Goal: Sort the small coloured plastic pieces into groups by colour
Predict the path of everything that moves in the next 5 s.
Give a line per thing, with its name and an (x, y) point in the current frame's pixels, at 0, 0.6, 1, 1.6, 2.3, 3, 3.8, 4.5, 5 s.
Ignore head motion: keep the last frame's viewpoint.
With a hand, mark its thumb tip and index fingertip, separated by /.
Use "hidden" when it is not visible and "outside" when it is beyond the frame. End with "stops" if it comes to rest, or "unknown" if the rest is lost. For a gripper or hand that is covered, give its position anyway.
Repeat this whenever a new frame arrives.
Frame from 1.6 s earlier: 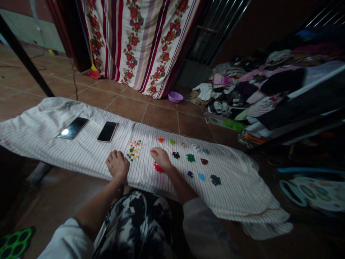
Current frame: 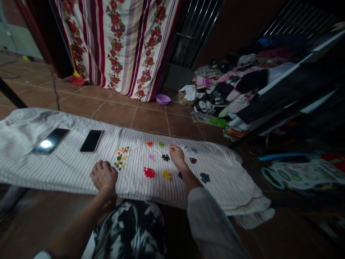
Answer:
small white plastic piece: hidden hidden hidden hidden (129, 151) (139, 153) (167, 153) (186, 149) (186, 148)
right hand: (171, 149)/(169, 149) (175, 145)/(174, 145) (174, 146)/(172, 146) (148, 148)/(145, 147) (130, 155)/(128, 154) (141, 157)/(138, 155) (169, 156)/(165, 153) (189, 153)/(186, 149) (188, 150)/(186, 147)

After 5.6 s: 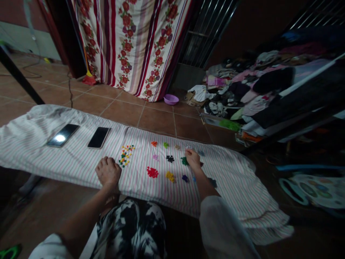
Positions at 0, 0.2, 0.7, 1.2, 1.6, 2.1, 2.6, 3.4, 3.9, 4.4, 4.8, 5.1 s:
small yellow plastic piece: hidden hidden hidden hidden (135, 148) (135, 151) (142, 152) (168, 170) hidden hidden hidden hidden
right hand: (187, 154)/(184, 151) (180, 152)/(177, 150) (155, 152)/(152, 152) (138, 151)/(133, 148) (136, 150)/(133, 149) (136, 153)/(134, 152) (142, 154)/(141, 154) (171, 172)/(166, 169) (166, 177)/(163, 175) (168, 177)/(165, 177) (168, 176)/(165, 175) (171, 176)/(168, 172)

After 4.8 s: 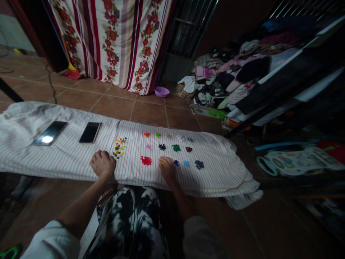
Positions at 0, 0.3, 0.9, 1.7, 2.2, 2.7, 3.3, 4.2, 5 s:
small yellow plastic piece: hidden hidden hidden (124, 144) (135, 144) (158, 152) (166, 161) hidden hidden
right hand: (161, 162)/(158, 161) (163, 162)/(161, 158) (143, 156)/(139, 152) (126, 147)/(123, 146) (136, 146)/(134, 145) (159, 155)/(156, 153) (167, 163)/(165, 162) (167, 167)/(167, 162) (126, 158)/(122, 153)

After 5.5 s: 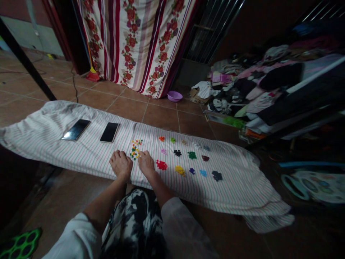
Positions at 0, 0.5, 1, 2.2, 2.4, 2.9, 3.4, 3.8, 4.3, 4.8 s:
small yellow plastic piece: (139, 154) (140, 155) (144, 155) (180, 166) hidden hidden hidden hidden hidden hidden
right hand: (140, 157)/(138, 154) (141, 157)/(140, 156) (144, 157)/(143, 158) (182, 168)/(179, 165) (177, 167)/(176, 164) (179, 167)/(176, 164) (158, 160)/(154, 158) (141, 154)/(138, 152) (139, 151)/(138, 151) (143, 153)/(141, 151)

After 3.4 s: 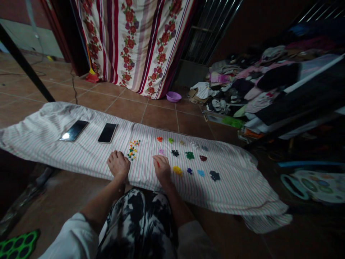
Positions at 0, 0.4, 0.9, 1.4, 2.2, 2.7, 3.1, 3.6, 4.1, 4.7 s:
small yellow plastic piece: hidden hidden (137, 150) (139, 151) (154, 153) (176, 160) (179, 167) hidden hidden hidden
right hand: (156, 161)/(152, 158) (139, 154)/(136, 152) (137, 151)/(136, 151) (140, 153)/(138, 151) (156, 157)/(153, 154) (179, 164)/(175, 160) (182, 170)/(178, 166) (176, 170)/(176, 165) (174, 169)/(173, 166) (180, 168)/(179, 164)

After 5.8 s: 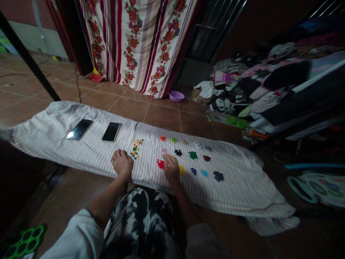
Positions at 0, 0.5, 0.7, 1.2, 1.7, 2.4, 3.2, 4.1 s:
small yellow plastic piece: hidden (137, 155) (137, 154) (139, 154) (153, 157) (180, 163) hidden hidden
right hand: (166, 160)/(161, 156) (139, 157)/(134, 155) (139, 157)/(136, 156) (140, 157)/(136, 155) (155, 160)/(151, 159) (183, 166)/(179, 164) (177, 165)/(175, 165) (175, 159)/(172, 155)

